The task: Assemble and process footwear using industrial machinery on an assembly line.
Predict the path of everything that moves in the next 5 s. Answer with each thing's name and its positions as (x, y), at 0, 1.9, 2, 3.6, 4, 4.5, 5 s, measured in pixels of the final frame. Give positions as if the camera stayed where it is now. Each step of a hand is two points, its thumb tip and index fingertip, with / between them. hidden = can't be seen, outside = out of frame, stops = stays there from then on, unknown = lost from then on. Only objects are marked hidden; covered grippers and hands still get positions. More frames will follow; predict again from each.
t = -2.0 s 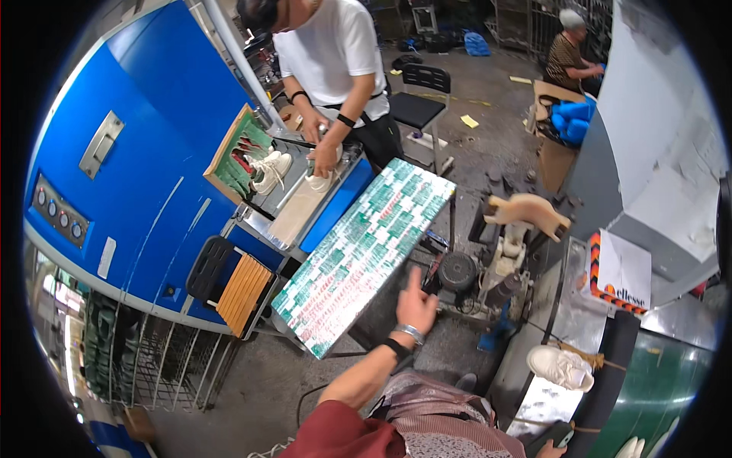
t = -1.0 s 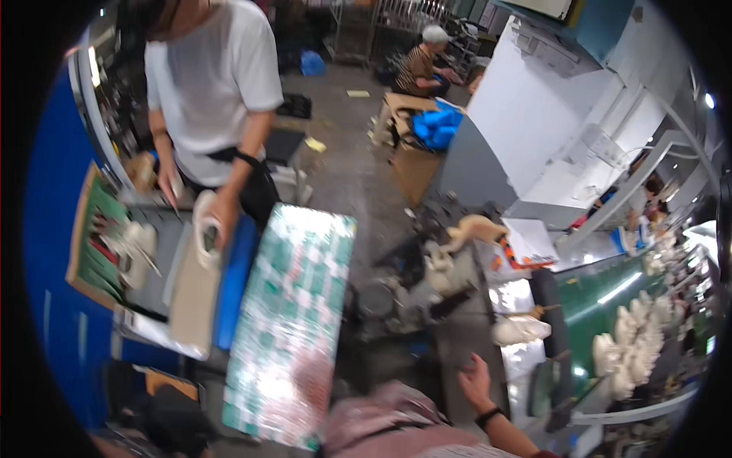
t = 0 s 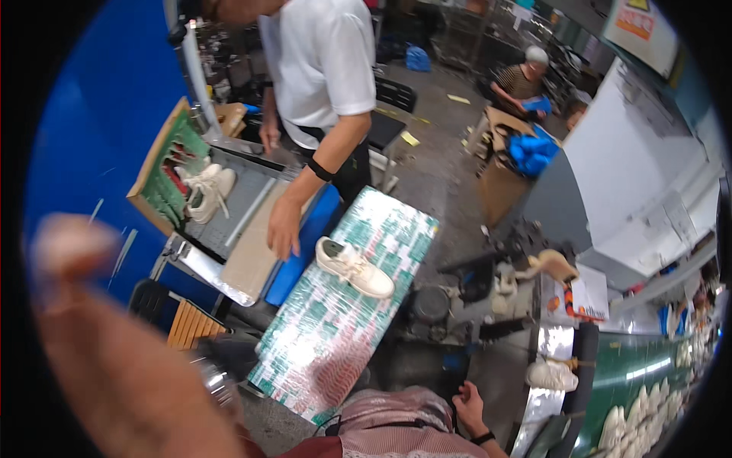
white sneaker: (551, 376) (551, 376) (551, 376) (551, 376) (551, 376) (557, 374) (587, 368)
white sneaker: (355, 268) (552, 345) (551, 342) (507, 401) (473, 422) (555, 405) (586, 397)
green shoe last: (332, 248) hidden hidden (537, 346) (572, 373) (568, 436) (556, 449)
right hand: (455, 398)/(466, 383) (535, 342)/(562, 307) (533, 339)/(560, 303) (533, 361)/(526, 352) (548, 381)/(553, 352) (550, 450)/(567, 446) (545, 428)/(554, 426)

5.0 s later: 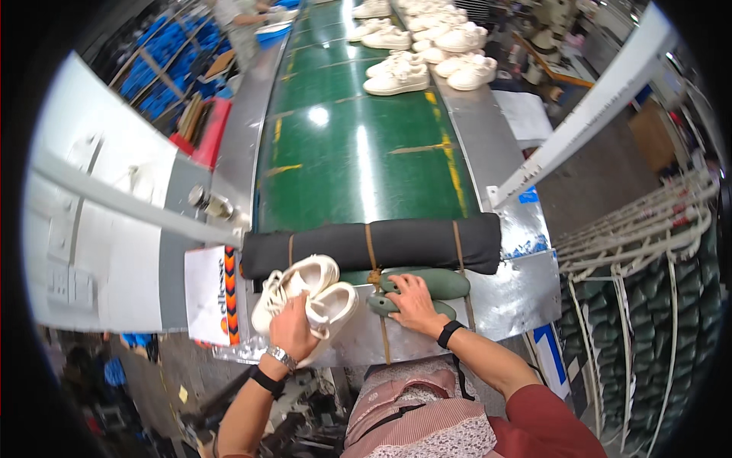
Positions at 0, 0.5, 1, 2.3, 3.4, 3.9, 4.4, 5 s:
white sneaker: (291, 289) (408, 152) stops
green shoe last: (409, 308) (434, 336) (493, 363) hidden hidden hidden hidden hidden
white sneaker: (325, 318) (423, 178) stops
green shoe last: (429, 283) (422, 305) (480, 341) hidden hidden hidden hidden hidden
white sneaker: outside outside outside outside outside outside (275, 454) (281, 452)
left hand: (323, 325)/(308, 294) (405, 268)/(396, 247) (476, 374)/(472, 353) outside outside outside (299, 439)/(289, 438) (311, 421)/(301, 416)
right hand: (393, 316)/(390, 299) (427, 356)/(446, 340) (488, 384)/(494, 368) (476, 413)/(469, 402) (400, 413)/(378, 402) (305, 434)/(317, 451) (261, 448)/(233, 422) outside/(237, 446)

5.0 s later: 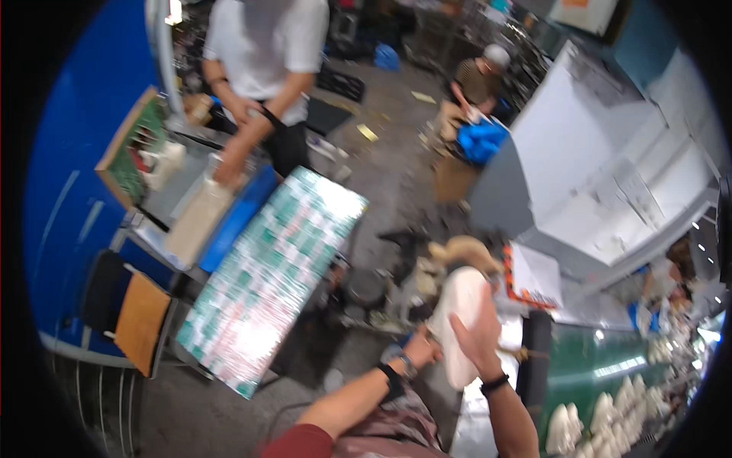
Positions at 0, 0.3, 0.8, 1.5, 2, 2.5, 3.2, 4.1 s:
white sneaker: (460, 324) (457, 323) (463, 329) (373, 396) (484, 371) (490, 374) stops
green shoe last: hidden hidden hidden (438, 321) hidden hidden hidden (495, 429)
white sneaker: (221, 177) (221, 177) (221, 177) (221, 177) (221, 177) (221, 177) (221, 177) (271, 225)
left hand: (439, 343)/(434, 328) (434, 337)/(430, 326) (447, 326)/(470, 334) (361, 404)/(345, 380) (468, 382)/(478, 364) (438, 209)/(416, 113) (286, 341)/(282, 343) (266, 220)/(251, 217)
right hand: (453, 319)/(489, 287) (452, 319)/(491, 284) (458, 328)/(502, 299) (468, 316)/(433, 311) (516, 414)/(517, 412) (518, 399)/(532, 393) (410, 372)/(421, 355) (384, 400)/(394, 390)

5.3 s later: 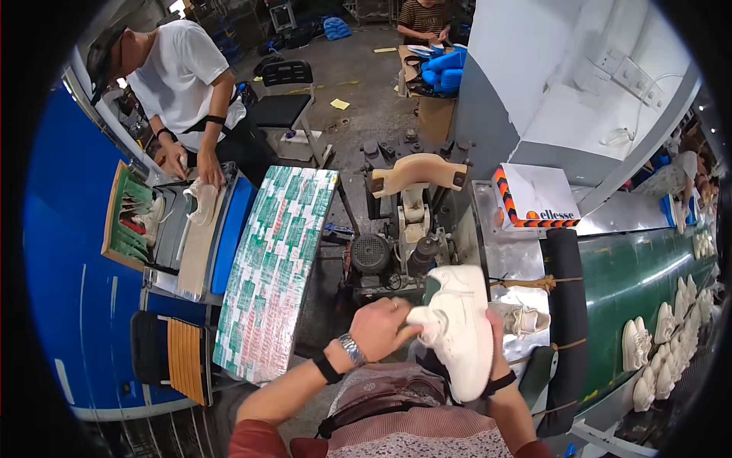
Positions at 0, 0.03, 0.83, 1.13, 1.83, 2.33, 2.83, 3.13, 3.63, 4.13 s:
white sneaker: (523, 321) (523, 321) (523, 321) (523, 321) (523, 321) (523, 321) (523, 321) (511, 313) (579, 296) (621, 347)
green shoe last: (535, 376) (535, 376) (535, 376) (535, 376) (535, 376) (535, 376) (535, 376) (535, 376) (528, 381) (501, 401)
white sneaker: (457, 330) (458, 324) (458, 271) (446, 274) (469, 263) (403, 352) (457, 369) (488, 345) (546, 310) (599, 347)
green shoe last: hidden hidden hidden hidden hidden (438, 253) (562, 339) (544, 376) (498, 368) (493, 360)
left hand: (424, 332)/(408, 324) (426, 329)/(415, 320) (447, 275)/(453, 265) (427, 284)/(452, 294) (443, 261)/(472, 267) (378, 349)/(390, 356) (462, 374)/(461, 343) (503, 354)/(510, 320) (556, 323)/(574, 306) (526, 380)/(529, 369)
right hand: (488, 306)/(454, 296) (491, 305)/(459, 292) (432, 269)/(453, 215) (435, 275)/(459, 222) (452, 290)/(488, 247) (436, 252)/(426, 249) (544, 361)/(590, 350) (542, 395)/(564, 386) (527, 366)/(537, 363) (499, 404)/(481, 418)

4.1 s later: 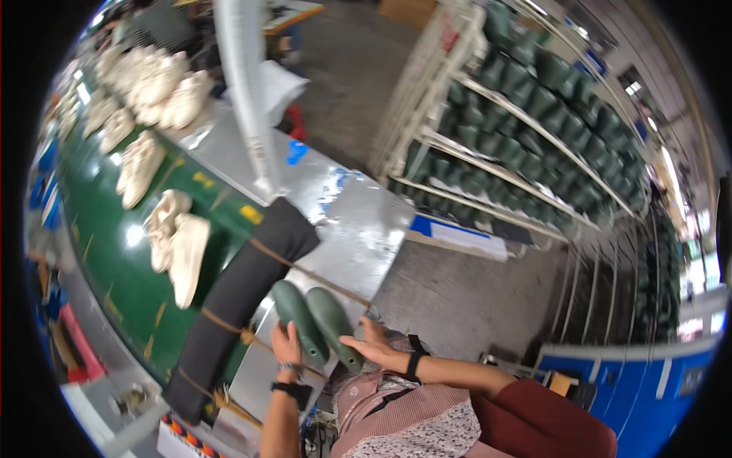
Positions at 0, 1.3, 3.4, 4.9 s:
left hand: (293, 322)/(280, 321) (482, 291)/(471, 283) outside outside
right hand: (342, 340)/(361, 318) (499, 219)/(498, 211) outside outside

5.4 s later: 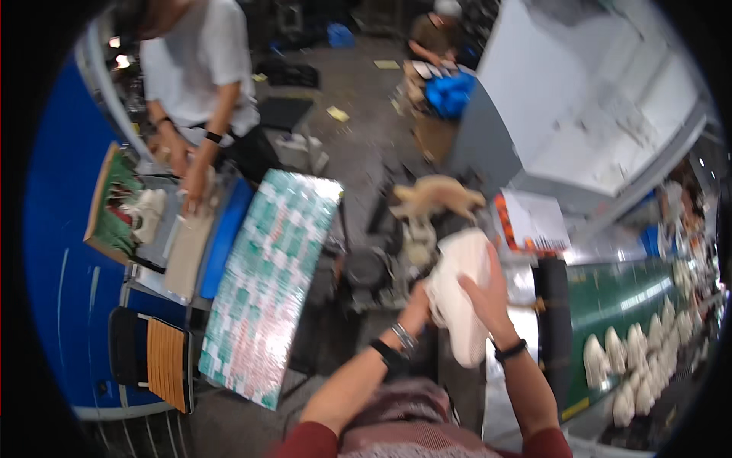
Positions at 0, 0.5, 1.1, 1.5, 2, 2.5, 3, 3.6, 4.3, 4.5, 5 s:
white sneaker: (460, 293) (464, 294) (456, 283) (452, 294) (454, 303) (409, 364) (404, 363) (522, 328) (491, 330) stops
green shoe last: hidden hidden hidden hidden hidden (449, 283) (480, 321) hidden hidden hidden hidden
white sneaker: (197, 195) (197, 195) (197, 195) (197, 195) (197, 195) (197, 195) (197, 195) (197, 195) (197, 195) (197, 195) (254, 244)
left hand: (430, 285)/(442, 283) (439, 279)/(454, 281) (437, 282)/(452, 282) (421, 292)/(448, 300) (442, 290)/(465, 292) (398, 377)/(404, 359) (396, 378)/(375, 355) (492, 353)/(493, 322) (329, 289)/(331, 295) (310, 289)/(319, 305) (252, 245)/(238, 245)
right hand: (464, 278)/(492, 245) (460, 282)/(488, 241) (443, 273)/(470, 227) (447, 290)/(474, 248) (449, 296)/(486, 260) (488, 310)/(454, 299) (506, 319)/(469, 317) (537, 372)/(555, 369) (316, 304)/(311, 299) (304, 302)/(306, 296) (177, 295)/(170, 231)

